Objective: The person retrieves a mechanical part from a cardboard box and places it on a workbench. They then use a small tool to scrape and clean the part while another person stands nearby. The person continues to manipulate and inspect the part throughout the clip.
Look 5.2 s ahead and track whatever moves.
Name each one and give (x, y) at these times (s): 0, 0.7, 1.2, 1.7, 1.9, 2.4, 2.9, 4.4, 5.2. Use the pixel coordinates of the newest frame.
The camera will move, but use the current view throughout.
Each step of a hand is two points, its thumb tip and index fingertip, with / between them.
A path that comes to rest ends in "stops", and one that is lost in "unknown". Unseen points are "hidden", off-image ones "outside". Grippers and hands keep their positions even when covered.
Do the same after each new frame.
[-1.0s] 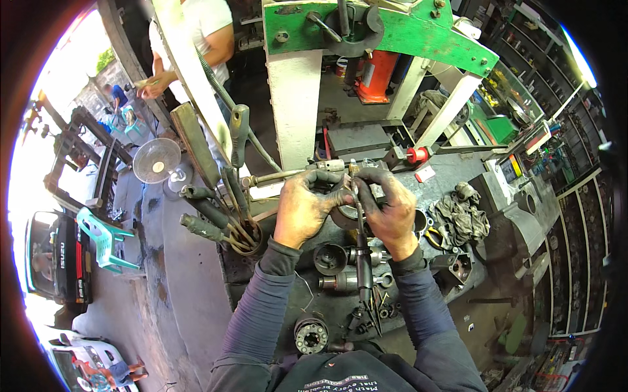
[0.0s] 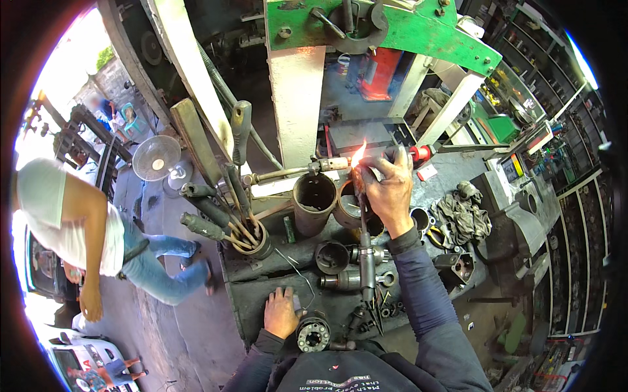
wooden matchstick: (361, 166) (399, 225) (427, 276) (427, 270) (433, 274) (439, 354) hidden hidden hidden
left hand: (304, 311)/(290, 290) (264, 174)/(256, 178) (259, 173)/(253, 176) (257, 174)/(253, 178) (261, 170)/(255, 175) (265, 165)/(259, 170) (258, 218)/(243, 191) (234, 362)/(228, 358) outside
right hand: (362, 170)/(365, 161) (417, 246)/(423, 241) (434, 282)/(437, 268) (431, 275)/(436, 263) (440, 282)/(445, 269) (453, 351)/(453, 345) (299, 303)/(297, 298) (374, 234)/(373, 225) outside

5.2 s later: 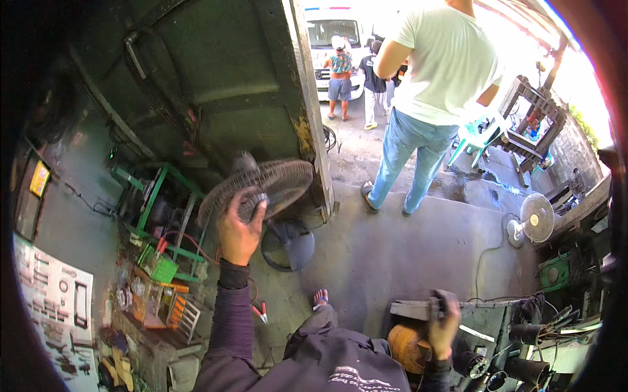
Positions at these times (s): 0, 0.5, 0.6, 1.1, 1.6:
black pedestal fan: (257, 192) (259, 178) (255, 182) (246, 187) (238, 215)
left hand: (265, 208)/(251, 196) (257, 188)/(243, 171) (254, 187)/(244, 174) (246, 196)/(241, 182) (213, 220)/(211, 212)
right hand: (432, 302)/(436, 292) (351, 280)/(358, 279) (345, 263)/(352, 263) (350, 250)/(356, 250) (354, 276)/(360, 278)

